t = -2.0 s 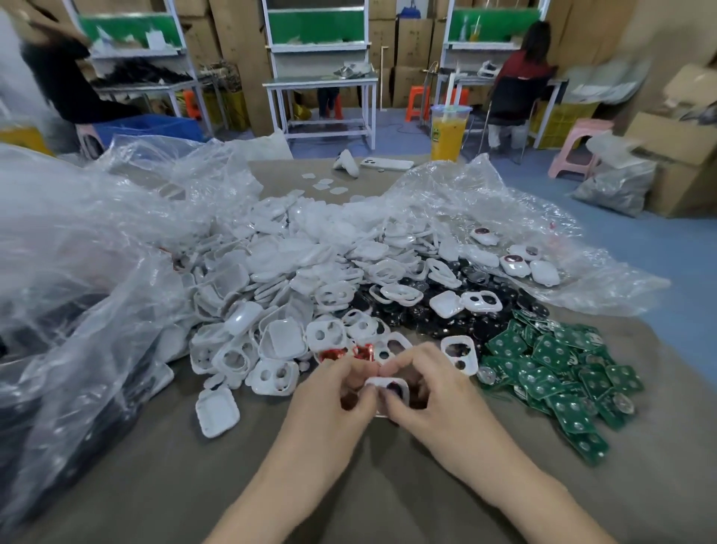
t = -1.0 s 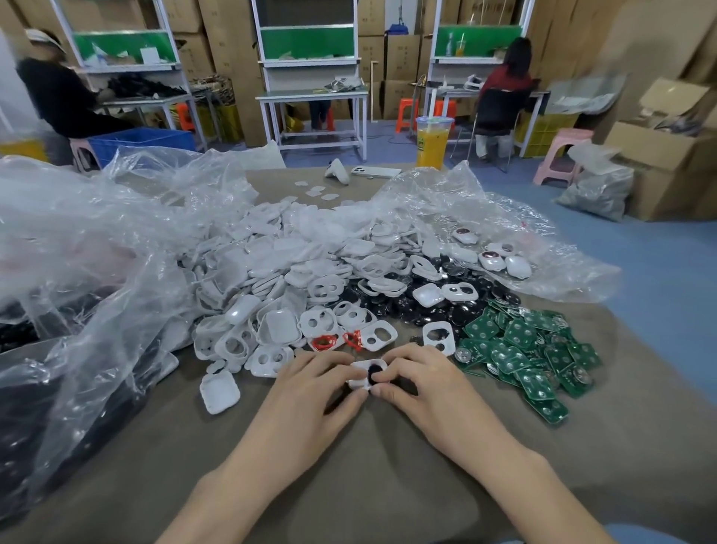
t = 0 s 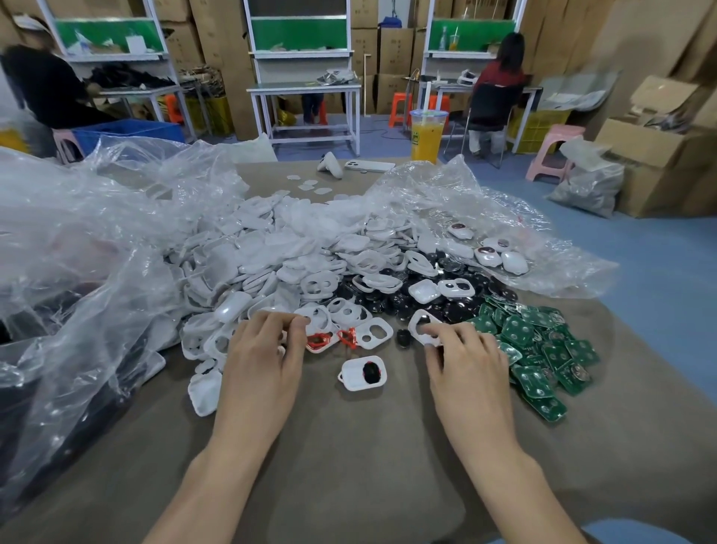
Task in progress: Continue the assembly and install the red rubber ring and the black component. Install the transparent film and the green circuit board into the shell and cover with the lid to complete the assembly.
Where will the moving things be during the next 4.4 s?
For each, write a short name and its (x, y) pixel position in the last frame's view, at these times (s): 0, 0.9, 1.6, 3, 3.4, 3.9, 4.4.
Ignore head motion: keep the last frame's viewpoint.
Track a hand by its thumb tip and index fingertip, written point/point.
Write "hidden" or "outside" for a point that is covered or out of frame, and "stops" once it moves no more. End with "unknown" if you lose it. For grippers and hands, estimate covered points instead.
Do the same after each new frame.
transparent film piece: hidden hidden hidden (248, 215) (348, 280) (351, 266) (347, 273)
left hand: (296, 324)/(303, 330) (304, 318)/(311, 331) (294, 272)/(300, 267) (255, 211)/(263, 205) (343, 262)/(342, 249) (341, 274)/(355, 272) (342, 269)/(345, 269)
right hand: (430, 347)/(423, 330) (457, 309)/(450, 289) (402, 270)/(399, 254) (388, 262)/(370, 247) (353, 267)/(346, 261) (361, 258)/(359, 254) (354, 272)/(350, 266)

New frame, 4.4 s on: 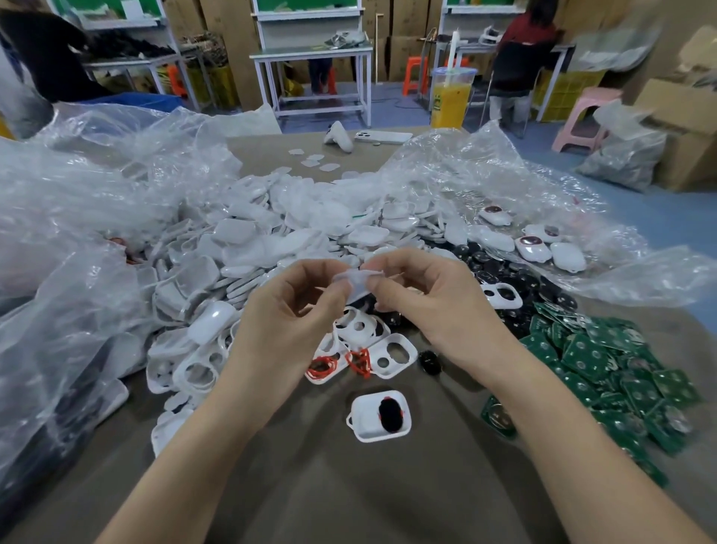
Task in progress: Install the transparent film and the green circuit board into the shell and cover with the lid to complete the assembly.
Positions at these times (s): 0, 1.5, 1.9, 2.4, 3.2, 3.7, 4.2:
transparent film piece: (357, 284) (381, 418) (378, 419) (378, 418) (381, 418) (385, 418) (377, 423)
left hand: (350, 280)/(355, 280) (357, 432)/(362, 431) (340, 441)/(347, 431) (337, 446)/(350, 436) (362, 441)/(372, 428) (365, 459)/(385, 437) (350, 428)/(349, 434)
right hand: (367, 281)/(362, 275) (386, 445)/(369, 378) (386, 447)/(370, 386) (383, 448)/(370, 385) (384, 446)/(376, 397) (382, 448)/(392, 428) (384, 453)/(393, 436)

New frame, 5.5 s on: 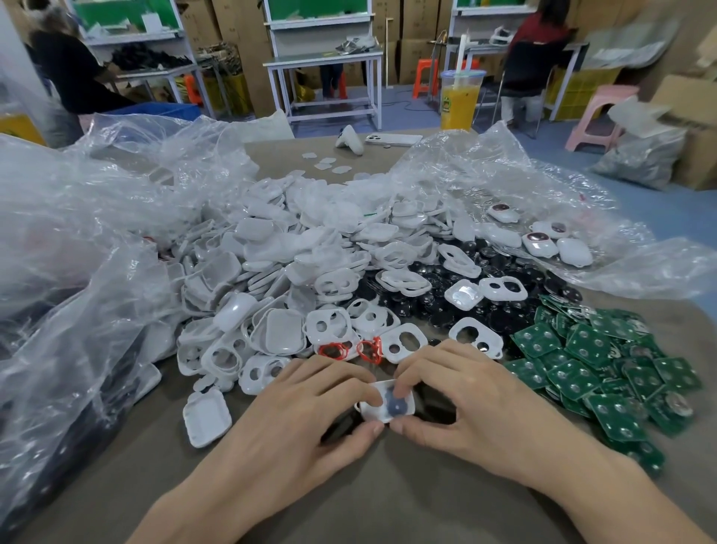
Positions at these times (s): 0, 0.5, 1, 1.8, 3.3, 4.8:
white plastic shell with loop: (387, 400) (400, 385) stops
transparent film piece: (388, 399) (400, 383) stops
left hand: (381, 427)/(376, 412) (396, 407)/(384, 407) (398, 407)/(386, 403) (351, 356)/(349, 343) (335, 313)/(335, 303) (365, 342)/(366, 338)
right hand: (391, 423)/(401, 408) (407, 407)/(416, 398) (407, 406)/(413, 394) (443, 337)/(432, 337) (518, 300)/(511, 284) (447, 347)/(432, 346)

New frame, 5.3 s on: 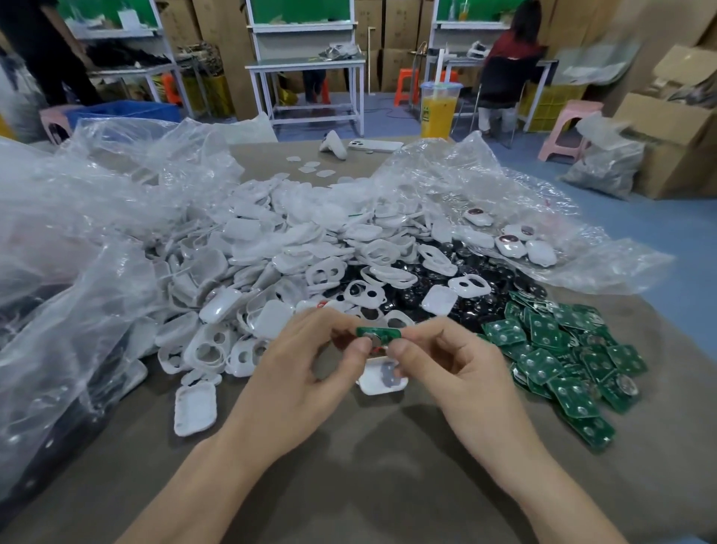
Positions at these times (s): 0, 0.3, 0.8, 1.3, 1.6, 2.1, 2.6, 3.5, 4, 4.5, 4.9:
green circuit board: (379, 334) (366, 318) (370, 324) (372, 317) (376, 319) (384, 369) stops
left hand: (363, 340)/(367, 335) (356, 326)/(358, 315) (366, 338)/(361, 339) (363, 330)/(360, 303) (369, 334)/(366, 324) (373, 381)/(372, 374) (380, 386)/(382, 379) (351, 363)/(360, 370) (372, 384)/(387, 380) (371, 387)/(379, 385) (371, 397)/(382, 391)
right hand: (392, 347)/(393, 340) (382, 314)/(374, 309) (391, 321)/(386, 318) (382, 322)/(377, 318) (389, 317)/(375, 316) (397, 396)/(381, 330) (393, 393)/(378, 334) (395, 392)/(389, 372) (394, 393)/(390, 381) stops

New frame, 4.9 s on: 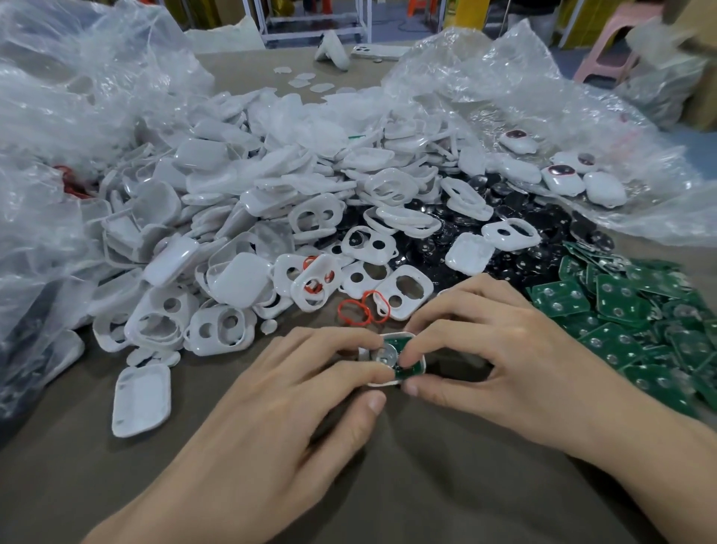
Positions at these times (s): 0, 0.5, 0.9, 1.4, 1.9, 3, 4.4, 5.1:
left hand: (376, 395)/(391, 380) (366, 366)/(381, 354) (379, 380)/(393, 370) (365, 366)/(383, 352) (374, 383)/(393, 373) (378, 393)/(404, 363) (307, 317)/(330, 303) (304, 317)/(327, 300)
right hand: (405, 389)/(398, 368) (404, 391)/(400, 371) (406, 386)/(407, 376) (407, 390)/(402, 373) (404, 383)/(387, 347) (409, 397)/(403, 339) (457, 280)/(438, 271) (436, 305)/(423, 285)

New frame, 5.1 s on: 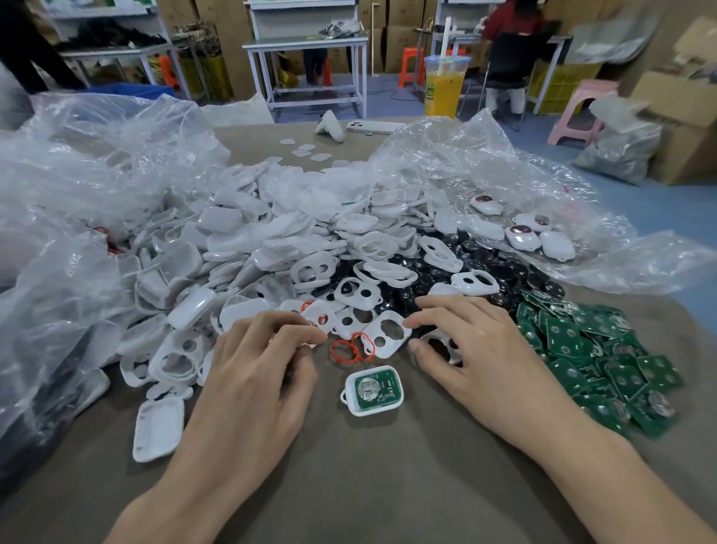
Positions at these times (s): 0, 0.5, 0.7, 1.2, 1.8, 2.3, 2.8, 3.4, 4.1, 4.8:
white plastic lid with two holes: (441, 345) (441, 345) (441, 345) (441, 345) (441, 345) (440, 332) (448, 326) (422, 332) (383, 323) (419, 329)
red rubber rings: (352, 349) (352, 349) (352, 349) (366, 345) (350, 342) (342, 330) (328, 303) (337, 324) stops
left hand: (302, 355)/(321, 341) (303, 353)/(319, 342) (307, 355)/(323, 342) (362, 349)/(367, 330) (354, 342)/(351, 339) (340, 329)/(344, 327) (319, 304)/(331, 285) (386, 339)/(389, 308) (366, 327)/(365, 315) (377, 410)/(380, 393)
right hand: (413, 345)/(403, 328) (414, 349)/(407, 336) (415, 346)/(406, 334) (425, 344)/(409, 336) (439, 332)/(411, 331) (439, 322)/(413, 324) (431, 311)/(421, 306) (415, 311)/(405, 298) (401, 325)/(387, 320) (427, 347)/(400, 327)

